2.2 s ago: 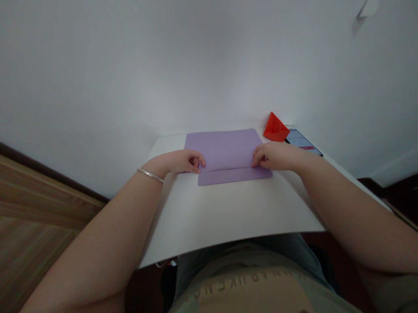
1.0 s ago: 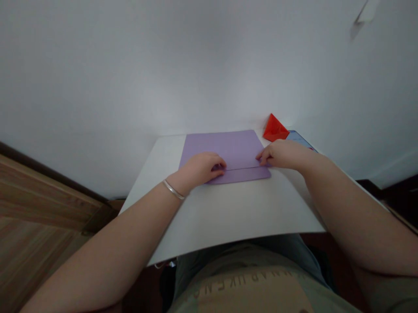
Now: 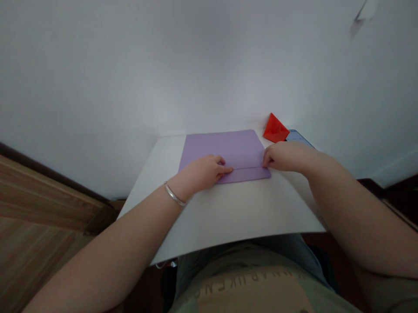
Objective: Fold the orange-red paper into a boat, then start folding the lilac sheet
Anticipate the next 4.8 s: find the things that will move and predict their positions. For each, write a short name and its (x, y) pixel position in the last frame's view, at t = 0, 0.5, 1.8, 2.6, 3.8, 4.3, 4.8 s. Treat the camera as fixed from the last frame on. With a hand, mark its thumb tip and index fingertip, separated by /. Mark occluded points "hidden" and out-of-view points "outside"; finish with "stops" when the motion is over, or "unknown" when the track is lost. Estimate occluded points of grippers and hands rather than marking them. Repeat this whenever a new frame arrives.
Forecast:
folded lilac paper sheet: (234, 166) (234, 167) (221, 145) (236, 163) stops
left hand: (223, 173)/(233, 171) (221, 170)/(226, 167) (237, 156)/(234, 147) (212, 159)/(213, 151) (229, 185)/(230, 164) (232, 181)/(234, 166) (232, 181)/(234, 167)
right hand: (274, 164)/(268, 168) (260, 156)/(258, 158) (238, 152)/(235, 145) (249, 153)/(247, 148) (249, 154)/(248, 151) (250, 153)/(248, 151) (243, 182)/(235, 171)

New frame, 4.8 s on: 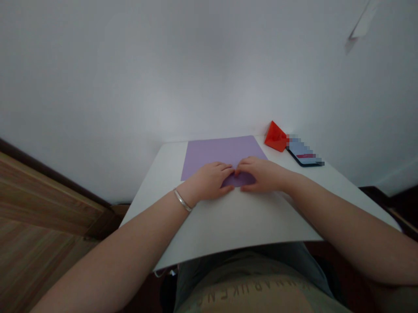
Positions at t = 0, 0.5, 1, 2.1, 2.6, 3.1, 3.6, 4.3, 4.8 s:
left hand: (232, 187)/(235, 174) (234, 187)/(236, 173) (232, 185)/(235, 174) (225, 179)/(227, 178) (226, 181)/(229, 180) (228, 177)/(223, 180) (227, 177)/(220, 176) (225, 177)/(219, 176) (216, 179)/(214, 176)
right hand: (243, 189)/(236, 177) (243, 182)/(236, 177) (244, 178)/(238, 175) (246, 180)/(239, 179) (260, 177)/(257, 179) (253, 174)/(249, 170) (237, 171)/(239, 173) (233, 175)/(236, 172) (234, 176)/(237, 173)

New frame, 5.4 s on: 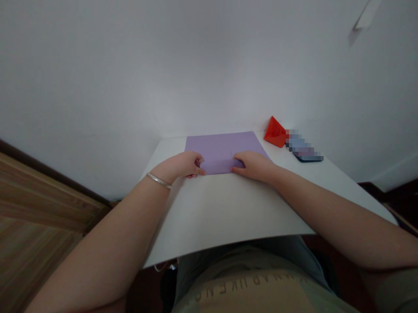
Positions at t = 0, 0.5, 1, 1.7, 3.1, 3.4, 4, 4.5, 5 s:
left hand: (203, 175)/(199, 171) (225, 166)/(221, 152) (225, 168)/(219, 159) (226, 166)/(218, 160) (225, 166)/(217, 160) (225, 166)/(217, 161) (226, 166)/(217, 160) stops
right hand: (232, 169)/(234, 165) (229, 166)/(232, 163) (236, 169)/(238, 163) (243, 165)/(247, 159) (261, 168)/(265, 166) (267, 161)/(267, 163) (249, 165)/(249, 160) (229, 166)/(233, 157) (237, 168)/(239, 156)

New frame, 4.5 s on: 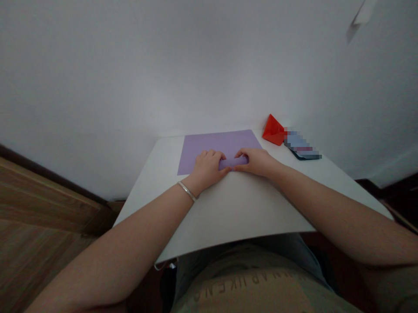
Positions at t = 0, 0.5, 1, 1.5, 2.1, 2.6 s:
left hand: (229, 167)/(223, 159) (227, 170)/(223, 160) (214, 174)/(214, 164) (204, 176)/(206, 165) (227, 172)/(232, 168) (228, 169)/(231, 168)
right hand: (233, 168)/(236, 159) (240, 170)/(242, 158) (257, 172)/(264, 167) (265, 171)/(269, 168) (242, 167)/(238, 166) (239, 168)/(239, 169)

